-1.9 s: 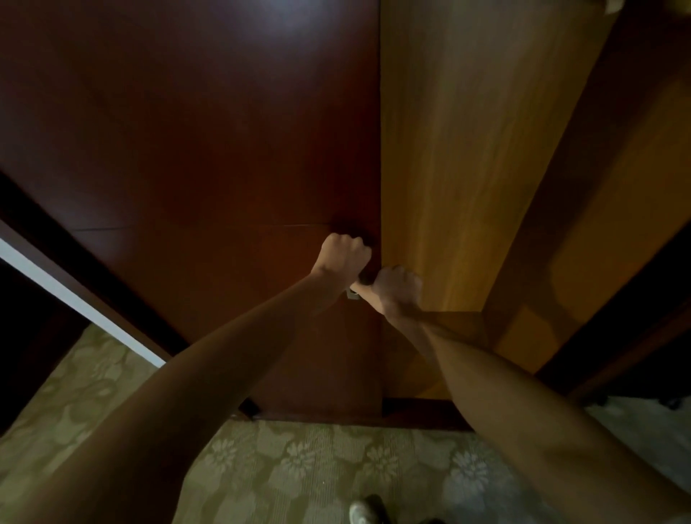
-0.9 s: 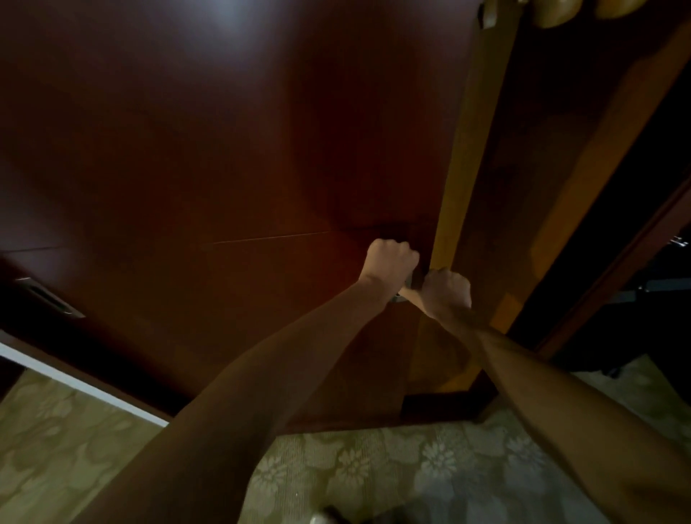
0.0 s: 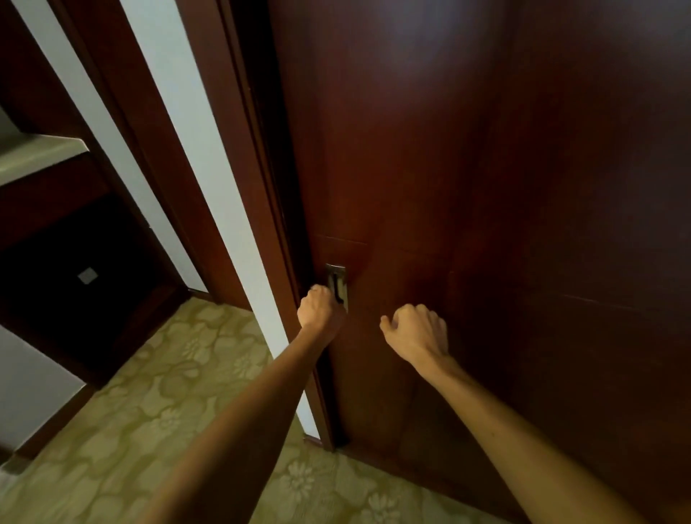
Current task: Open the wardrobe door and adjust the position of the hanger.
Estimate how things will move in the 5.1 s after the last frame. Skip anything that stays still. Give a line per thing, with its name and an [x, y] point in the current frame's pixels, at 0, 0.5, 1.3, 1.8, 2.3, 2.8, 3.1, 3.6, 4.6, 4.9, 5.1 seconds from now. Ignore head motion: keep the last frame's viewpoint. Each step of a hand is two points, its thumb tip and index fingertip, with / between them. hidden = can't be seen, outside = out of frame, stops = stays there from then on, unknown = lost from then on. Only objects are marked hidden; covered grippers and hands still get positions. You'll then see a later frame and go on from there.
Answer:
dark red sliding wardrobe door (inner panel): [410, 205] [391, 195] [403, 229] [437, 237] [517, 239] [639, 258] outside outside hidden hidden hidden
left hand: [334, 307]/[320, 297] [329, 293]/[323, 293] [384, 295]/[370, 299] [418, 307]/[407, 310] [473, 321]/[460, 322] [541, 338]/[525, 339] [574, 351]/[563, 352] [630, 372]/[616, 374] [572, 265]/[569, 266] [631, 35]/[624, 50] outside
right hand: [383, 314]/[395, 328] [346, 284]/[358, 296] [435, 302]/[447, 333] [458, 307]/[471, 340] [511, 320]/[528, 355] [573, 335]/[601, 376] [613, 342]/[645, 382] [645, 352]/outside [593, 245]/[606, 283] outside outside

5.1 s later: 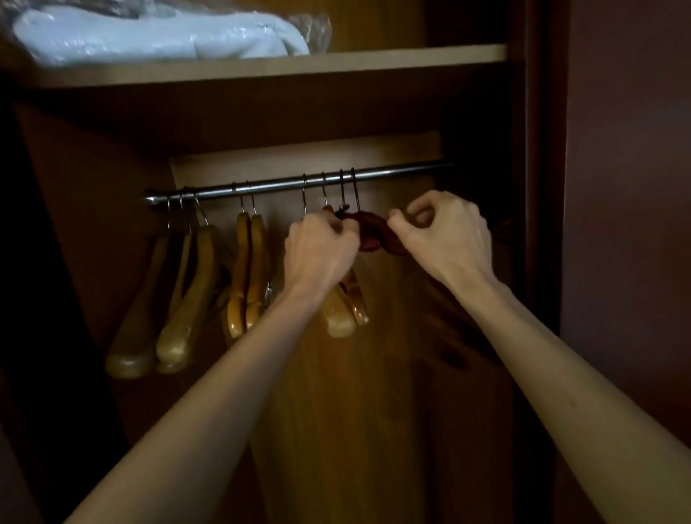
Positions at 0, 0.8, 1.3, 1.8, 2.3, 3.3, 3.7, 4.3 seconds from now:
red satin padded hanger: [362, 231] [361, 200] [390, 292] [316, 475] outside outside [450, 486] [459, 307]
red satin padded hanger: [385, 232] [380, 204] [414, 306] [340, 470] outside outside outside [417, 314]
left hand: [352, 216]/[350, 226] [379, 199]/[385, 204] [413, 297]/[412, 303] [348, 458]/[340, 463] outside outside outside [424, 267]/[431, 286]
right hand: [390, 210]/[409, 208] [365, 218]/[377, 214] [414, 318]/[424, 298] outside/[348, 471] outside outside [431, 498]/outside [426, 280]/[422, 290]

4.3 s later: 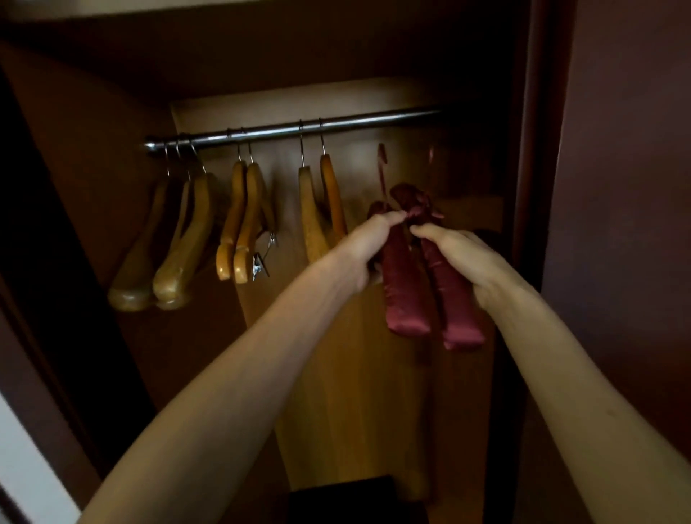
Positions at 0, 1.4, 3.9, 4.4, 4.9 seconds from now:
red satin padded hanger: [441, 259] [383, 179] [395, 177] stops
red satin padded hanger: [397, 265] [372, 189] [372, 178] stops
wide pale wooden hanger: [311, 216] [311, 216] [313, 239] [269, 486] [277, 498]
reddish-brown wooden hanger: [333, 194] [333, 194] [325, 215] [309, 424] [303, 499]
left hand: [408, 218]/[415, 237] [366, 157]/[366, 174] unknown
right hand: [406, 230]/[405, 241] [373, 165]/[379, 178] [286, 239]/[315, 229] [336, 429]/[332, 352] outside/[324, 490]

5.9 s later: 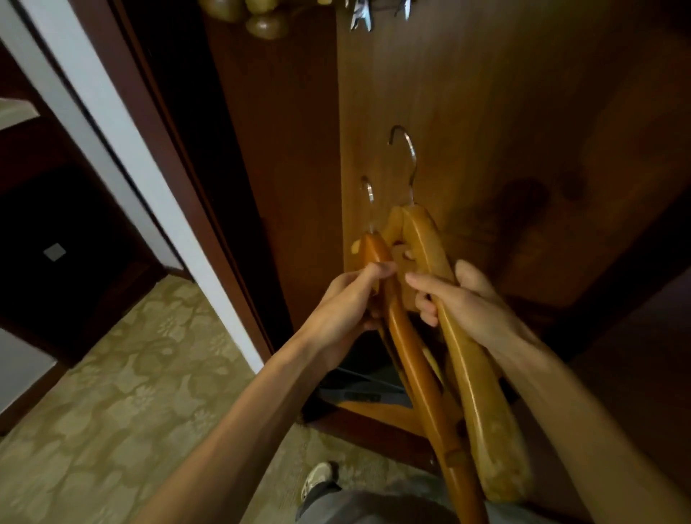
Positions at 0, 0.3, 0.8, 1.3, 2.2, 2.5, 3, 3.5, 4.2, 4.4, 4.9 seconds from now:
wide pale wooden hanger: [443, 292] [491, 186] outside outside outside stops
reddish-brown wooden hanger: [397, 319] [415, 131] outside outside outside stops
wooden hanger with metal clips: outside outside outside outside outside outside outside outside [346, 158] [340, 181] [351, 252]
honey-colored wooden hanger with bar: outside outside outside outside outside outside outside outside [332, 154] [332, 161] [354, 222]
left hand: [396, 265]/[403, 287] [445, 129]/[428, 161] outside outside outside outside outside outside [365, 129]/[357, 140] [340, 187]/[338, 190] [324, 258]/[338, 246]
right hand: [402, 279]/[399, 270] [447, 131]/[448, 119] outside outside outside outside outside outside [344, 160]/[365, 144] [370, 182]/[389, 150] [355, 279]/[367, 295]

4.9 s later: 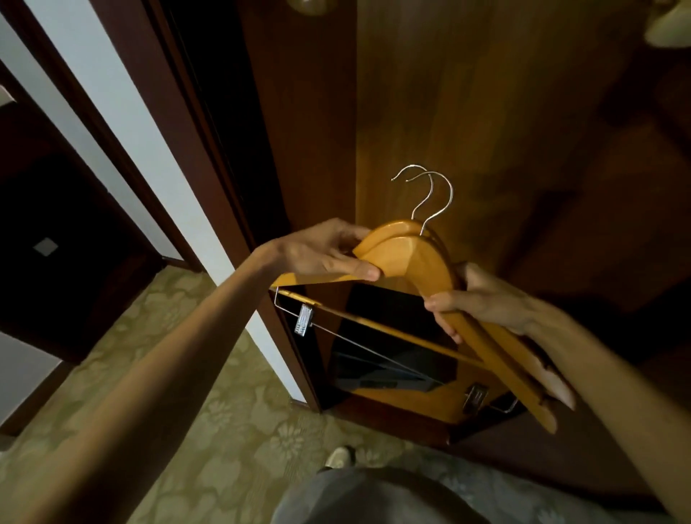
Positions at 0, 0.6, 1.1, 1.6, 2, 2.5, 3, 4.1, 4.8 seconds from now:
wooden hanger with metal clips: [405, 265] [439, 292] [485, 160] outside outside outside outside outside outside
honey-colored wooden hanger with bar: [405, 230] [452, 266] [549, 185] outside outside outside outside outside outside
left hand: [377, 274]/[388, 258] [450, 244]/[441, 265] [496, 104]/[477, 156] outside outside outside outside [593, 237]/[600, 230] [670, 337]/[670, 326]
right hand: [422, 302]/[432, 316] [413, 266]/[412, 277] [500, 122]/[507, 166] outside outside outside outside [590, 252]/[578, 250] [640, 347]/[639, 335]

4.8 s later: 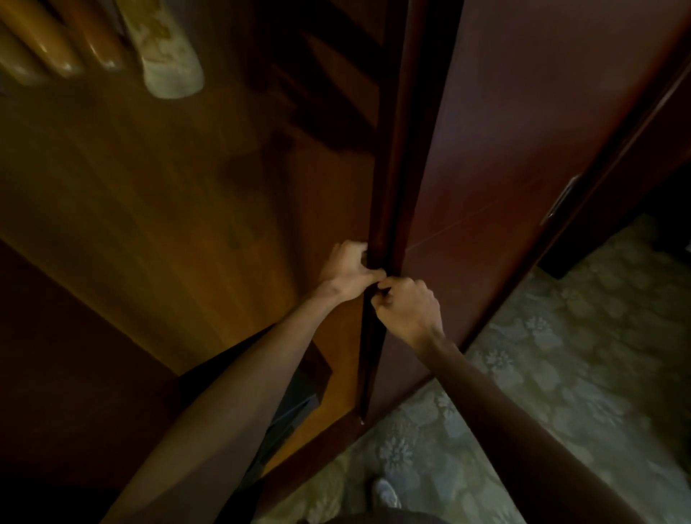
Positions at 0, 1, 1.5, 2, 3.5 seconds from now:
dark red sliding wardrobe door (inner panel): [389, 173] [365, 201] [335, 227] [298, 252] [111, 378]
left hand: [388, 275]/[385, 265] [338, 304]/[327, 317] [289, 329]/[267, 341] [225, 348]/[193, 361] outside
right hand: [380, 295]/[376, 284] [363, 310]/[368, 309] [308, 328]/[327, 339] [243, 364]/[266, 371] [37, 504]/[60, 497]

